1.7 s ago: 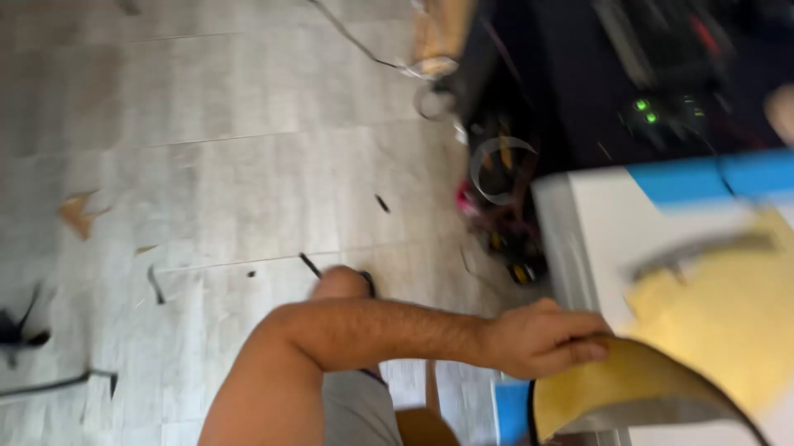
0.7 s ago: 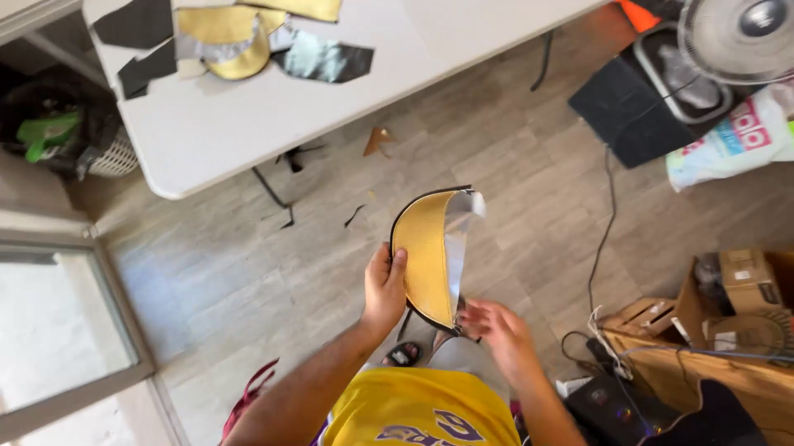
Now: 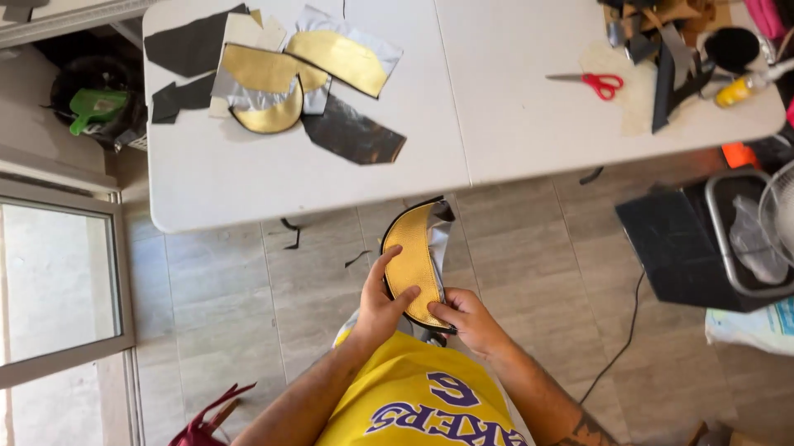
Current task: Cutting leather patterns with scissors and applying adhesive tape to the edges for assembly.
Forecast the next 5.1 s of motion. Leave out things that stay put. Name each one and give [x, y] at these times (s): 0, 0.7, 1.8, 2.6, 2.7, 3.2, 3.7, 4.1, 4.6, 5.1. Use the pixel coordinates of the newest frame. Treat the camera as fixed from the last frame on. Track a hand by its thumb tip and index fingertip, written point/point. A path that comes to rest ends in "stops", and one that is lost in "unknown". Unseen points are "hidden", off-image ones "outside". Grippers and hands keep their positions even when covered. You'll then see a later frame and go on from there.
gold leather crescent piece with black edging: [413, 263] [408, 109] [225, 34] [230, 30] [235, 25] [265, 4] [274, 14] [290, 8] [293, 13] [298, 19]
red-handled scissors: [591, 82] [603, 71] [330, 64] [295, 33] [305, 31] [322, 16] [329, 31] [327, 14] [336, 15] [340, 14]
left hand: [413, 286]/[395, 247] [427, 136]/[384, 107] [275, 72]/[191, 36] [275, 72]/[195, 31] [278, 65]/[198, 28] [318, 42]/[234, 1] [321, 52]/[252, 5] [331, 51]/outside [337, 55]/[278, 9] [342, 59]/[278, 11]
right hand: [423, 305]/[430, 312] [612, 112]/[610, 99] [379, 140]/[371, 130] [339, 118]/[350, 120] [350, 120]/[358, 121] [359, 117]/[366, 118] [364, 122]/[371, 127] [361, 116]/[367, 121] [367, 121]/[373, 126] [370, 117]/[378, 124]

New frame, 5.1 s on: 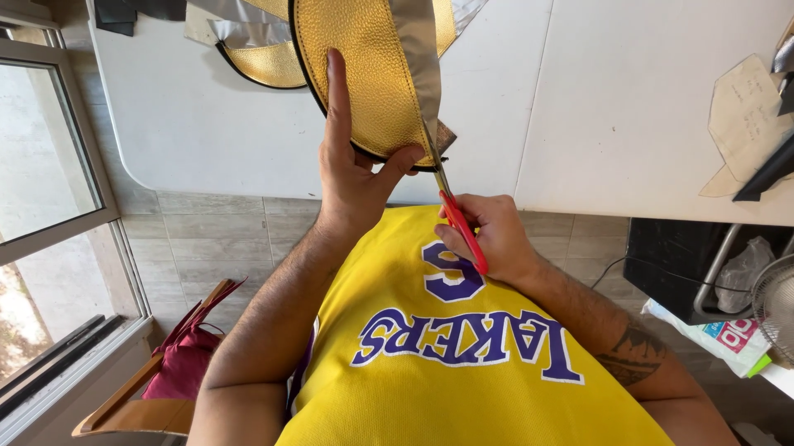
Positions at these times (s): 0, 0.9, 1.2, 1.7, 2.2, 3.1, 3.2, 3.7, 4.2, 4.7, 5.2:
gold leather crescent piece with black edging: [363, 72] [361, 73] [374, 64] [399, 76] [388, 79] [422, 92] [428, 94] [434, 96] [455, 113] [467, 131] [474, 139]
red-handled scissors: [448, 202] [463, 204] [452, 211] [457, 189] [455, 184] [464, 159] [465, 158] [475, 158] [493, 150] [510, 145] [519, 138]
left hand: [418, 148]/[332, 58] [415, 136]/[315, 46] [415, 134]/[336, 49] [412, 133]/[360, 51] [417, 141]/[351, 71] [433, 159]/[385, 78] [434, 162]/[389, 80] [440, 172]/[399, 97] [451, 205]/[407, 121] [457, 230]/[401, 123] [523, 49]/[516, 43]
right hand: [433, 227]/[439, 219] [444, 232]/[445, 220] [438, 242]/[435, 226] [445, 220]/[441, 211] [437, 210]/[434, 208] [457, 201]/[452, 193] [456, 197]/[451, 185] [440, 191]/[455, 194] [454, 169]/[472, 178] [474, 164]/[489, 178] [488, 164]/[491, 173]

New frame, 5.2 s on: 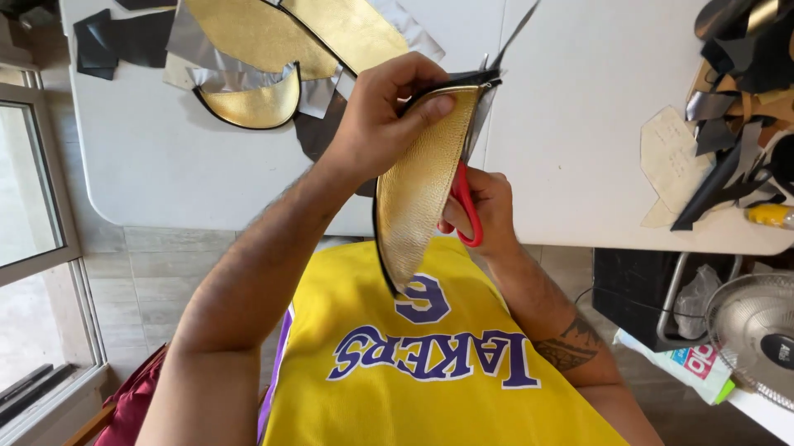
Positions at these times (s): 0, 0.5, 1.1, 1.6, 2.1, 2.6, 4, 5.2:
gold leather crescent piece with black edging: [419, 173] [426, 216] [432, 222] [420, 243] [425, 262] [415, 265] [417, 191] [492, 115]
red-handled scissors: [463, 173] [475, 184] [469, 179] [462, 177] [478, 191] [470, 208] [560, 180] [562, 194]
silver lining offcut: hidden hidden hidden hidden [501, 103] hidden hidden outside
left hand: [454, 99]/[449, 94] [461, 104]/[423, 127] [454, 99]/[439, 137] [457, 121]/[438, 153] [479, 158]/[458, 176] [469, 160]/[442, 183] [397, 127]/[402, 150] [248, 120]/[235, 126]
right hand: [436, 195]/[441, 204] [431, 187]/[454, 192] [433, 190]/[454, 193] [431, 197]/[449, 200] [447, 196]/[463, 207] [453, 227]/[456, 219] [550, 203]/[577, 187] [551, 227]/[568, 211]

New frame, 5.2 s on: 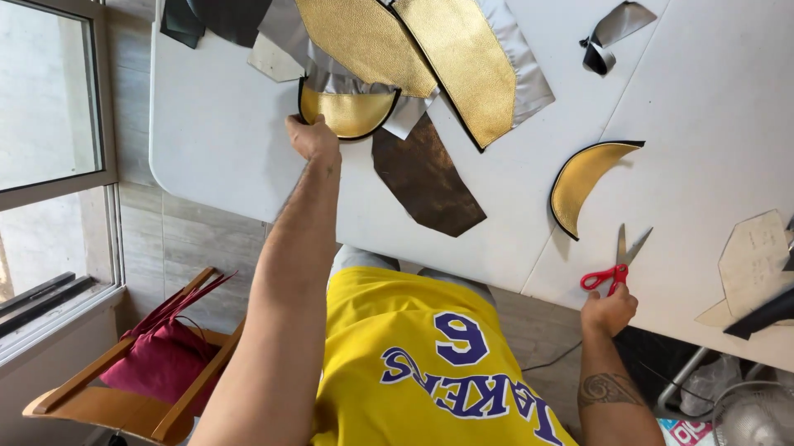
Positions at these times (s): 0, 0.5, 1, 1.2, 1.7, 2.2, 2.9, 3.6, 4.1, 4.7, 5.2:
red-handled scissors: [618, 266] [615, 270] [568, 276] [550, 257] [566, 279] [524, 297] [517, 303] [512, 310] [508, 314] [520, 313] [504, 309]
gold leather crescent piece with black edging: [350, 111] [378, 267] [438, 267] [518, 249] [470, 175] [488, 205] [493, 210] [498, 232] [522, 244] [510, 202] [518, 209]
left hand: [322, 117]/[306, 121] [366, 234]/[356, 203] [422, 249]/[403, 217] [490, 234]/[466, 189] [479, 242]/[469, 194] [509, 263]/[494, 208] [514, 269]/[468, 185] [519, 281]/[505, 204] [526, 293]/[532, 227] [512, 260]/[509, 186] [505, 261]/[507, 182]
right hand: [595, 295]/[619, 286] [587, 284]/[611, 284] [555, 306]/[553, 270] [515, 279]/[528, 249] [539, 305]/[542, 268] [501, 333]/[506, 303] [499, 327]/[502, 311] [493, 329]/[495, 316] [488, 337]/[490, 323] [496, 337]/[497, 316] [487, 341]/[484, 322]

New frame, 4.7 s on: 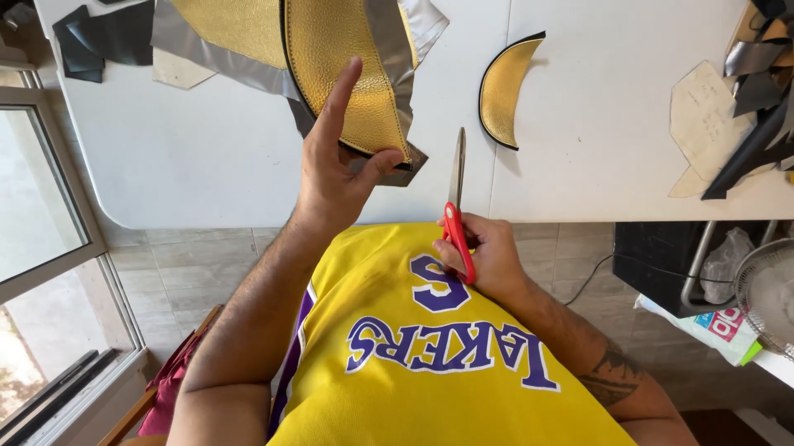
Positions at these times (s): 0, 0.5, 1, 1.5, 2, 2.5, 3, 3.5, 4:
red-handled scissors: [453, 213] [430, 211] [426, 204] [428, 202] [431, 200] [435, 202] [440, 203] [448, 187] [453, 164]
gold leather crescent piece with black edging: [347, 74] [363, 83] [367, 90] [371, 90] [367, 85] [380, 96] [387, 97] [402, 106] [422, 108]
left hand: [400, 149]/[354, 67] [397, 153]/[352, 64] [402, 154]/[343, 72] [410, 155]/[347, 72] [383, 129]/[368, 83] [397, 140]/[350, 91] [405, 149]/[355, 102] [413, 154]/[357, 93] [427, 164]/[380, 96]
right hand: [434, 241]/[435, 224] [420, 244]/[418, 230] [412, 232]/[415, 219] [412, 228]/[415, 219] [416, 224]/[419, 217] [417, 223]/[415, 213] [419, 213]/[421, 216] [432, 223]/[428, 203] [445, 204]/[443, 192]

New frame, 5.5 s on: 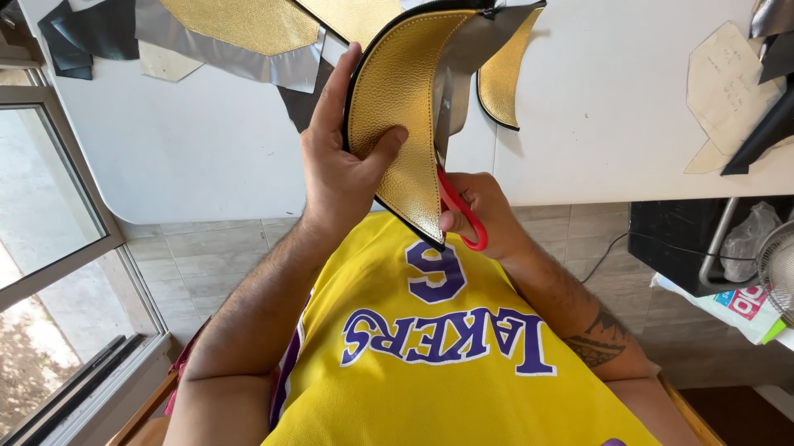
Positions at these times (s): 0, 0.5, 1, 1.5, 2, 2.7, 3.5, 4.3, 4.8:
red-handled scissors: [444, 173] [440, 181] [440, 173] [455, 163] [467, 159] [458, 167] [465, 159] [465, 165] [491, 179]
gold leather crescent piece with black edging: [393, 118] [391, 116] [394, 117] [414, 128] [429, 138] [421, 162] [431, 195] [429, 218] [446, 219]
left hand: [399, 127]/[348, 50] [397, 132]/[347, 59] [400, 133]/[351, 61] [416, 144]/[372, 65] [428, 161]/[386, 81] [443, 72]/[431, 85] [450, 104]/[433, 126] [448, 125]/[444, 145] [476, 141]/[469, 156]
right hand: [440, 221]/[445, 217] [436, 226]/[442, 223] [424, 219]/[426, 211] [435, 204]/[442, 205] [435, 196]/[438, 177] [434, 204]/[441, 201] [434, 187]/[462, 198] [440, 198]/[460, 204] [469, 211]/[487, 209]

